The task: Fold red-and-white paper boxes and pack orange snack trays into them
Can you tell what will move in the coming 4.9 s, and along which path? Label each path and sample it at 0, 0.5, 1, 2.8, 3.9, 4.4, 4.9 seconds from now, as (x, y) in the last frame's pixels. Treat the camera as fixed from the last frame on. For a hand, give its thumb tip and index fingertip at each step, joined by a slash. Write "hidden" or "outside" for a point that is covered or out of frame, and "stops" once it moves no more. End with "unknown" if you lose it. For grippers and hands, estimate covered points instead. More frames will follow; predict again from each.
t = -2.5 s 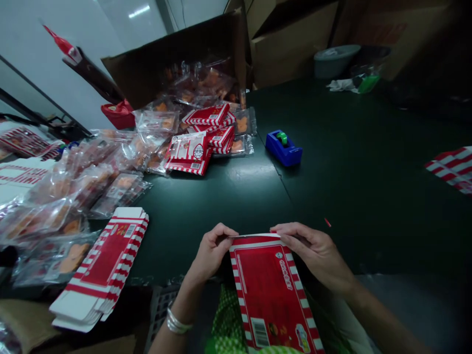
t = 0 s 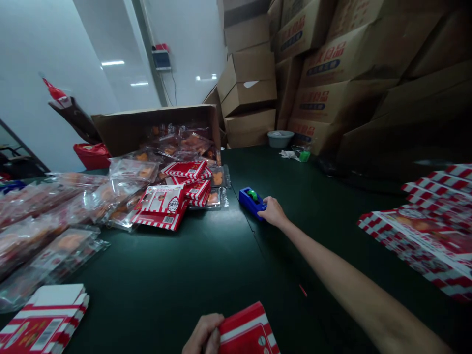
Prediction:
red-and-white paper box: hidden hidden (244, 346) (292, 351) (459, 233) (465, 232) (471, 231)
right hand: (258, 200)/(260, 197) (264, 198)/(263, 199) (261, 205)/(261, 206) (332, 304)/(298, 253) (454, 245)/(431, 239) (222, 232)/(224, 230) outside

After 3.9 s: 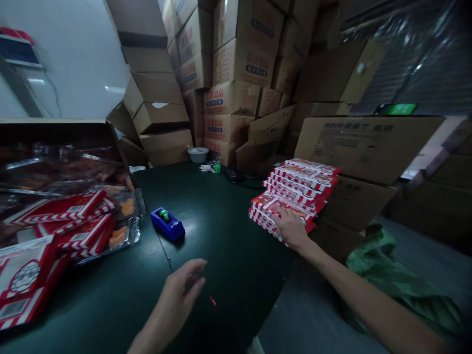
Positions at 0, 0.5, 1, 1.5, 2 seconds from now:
red-and-white paper box: (279, 209) (280, 208) (282, 207) (274, 231) (291, 222)
left hand: (200, 282)/(203, 266) (7, 258)/(8, 257) (216, 210)/(217, 209) (252, 246)/(245, 236) (324, 268)/(315, 254)
right hand: (279, 217)/(272, 217) (111, 287)/(115, 283) (300, 235)/(303, 231) (315, 255)/(325, 237) (303, 227)/(297, 220)

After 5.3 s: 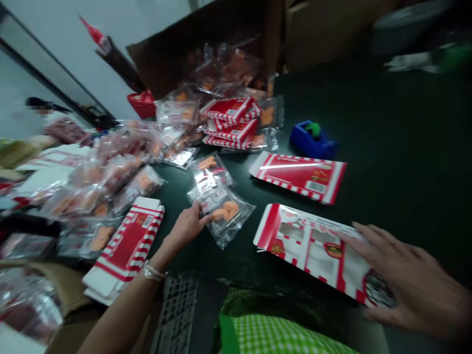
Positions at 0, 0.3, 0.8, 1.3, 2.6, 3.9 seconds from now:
red-and-white paper box: (324, 254) (328, 255) (324, 262) (310, 248) (266, 244) (319, 297)
wrapped orange snack tray: (225, 214) (230, 213) (216, 241) (222, 264) (255, 247) hidden
left hand: (209, 220)/(203, 218) (234, 209)/(243, 195) (228, 211)/(226, 209) (230, 227)/(228, 220) (223, 227)/(216, 224) (258, 244)/(256, 223)
right hand: (362, 292)/(339, 237) (400, 309)/(371, 224) (370, 302)/(340, 238) (358, 277)/(325, 226) (311, 283)/(283, 224) (320, 245)/(312, 215)

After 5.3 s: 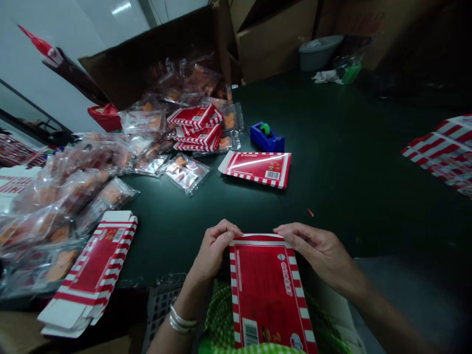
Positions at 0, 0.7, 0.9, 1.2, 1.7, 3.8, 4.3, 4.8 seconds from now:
red-and-white paper box: (269, 293) (262, 287) (260, 285) (258, 278) (257, 272) hidden hidden hidden
left hand: (235, 232)/(240, 239) (242, 230)/(247, 237) (241, 230)/(245, 236) (235, 223)/(244, 229) (230, 227)/(232, 230) unknown
right hand: (280, 233)/(274, 238) (266, 232)/(266, 235) (261, 230)/(267, 228) (270, 232)/(266, 232) (271, 235)/(267, 231) (277, 153)/(287, 138) (291, 135)/(289, 137) (284, 149)/(283, 152)

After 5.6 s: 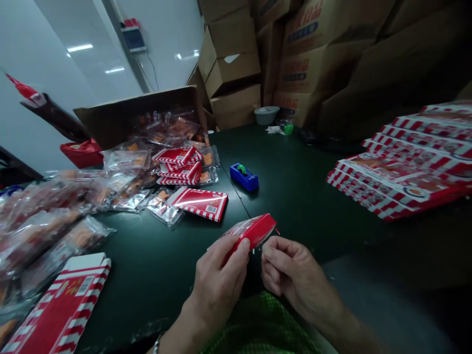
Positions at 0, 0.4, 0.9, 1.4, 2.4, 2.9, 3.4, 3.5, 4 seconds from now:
red-and-white paper box: (249, 234) (255, 232) (240, 249) (293, 233) hidden hidden hidden hidden hidden
red-and-white paper box: (199, 203) (199, 203) (199, 203) (199, 203) (199, 203) (201, 192) (255, 230) stops
wrapped orange snack tray: (164, 207) (164, 207) (164, 207) (164, 207) (164, 207) (164, 207) (168, 213) (162, 203) (175, 236)
left hand: (239, 255)/(248, 242) (243, 256)/(253, 244) (228, 251)/(233, 240) (278, 246)/(286, 230) (251, 231)/(256, 217) (141, 221)/(151, 207) (162, 224)/(164, 225) (146, 220)/(147, 219) (153, 263)/(151, 270)
right hand: (261, 248)/(268, 262) (250, 242)/(254, 252) (250, 249)/(248, 206) (312, 248)/(298, 228) unknown

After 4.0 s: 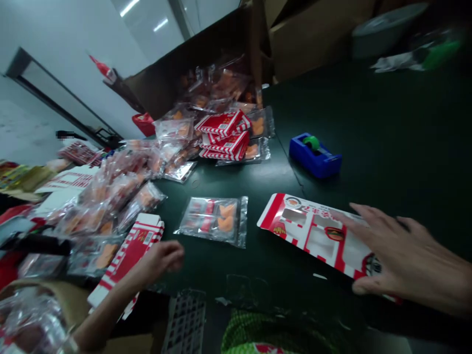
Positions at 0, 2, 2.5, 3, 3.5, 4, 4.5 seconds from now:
red-and-white paper box: (324, 236) (286, 250) (261, 251) (270, 264) (299, 322) (297, 343) (297, 353)
wrapped orange snack tray: (214, 219) (222, 257) (262, 262) hidden hidden hidden hidden
left hand: (192, 244)/(191, 248) (224, 230)/(230, 217) (240, 244)/(234, 236) (242, 244)/(250, 225) (263, 261)/(244, 229) (257, 260)/(261, 267) (261, 263)/(264, 270)
right hand: (351, 273)/(334, 220) (323, 285)/(300, 233) (310, 291)/(279, 231) (280, 264)/(264, 228) (319, 263)/(332, 228) (312, 269)/(303, 273) (317, 279)/(307, 279)

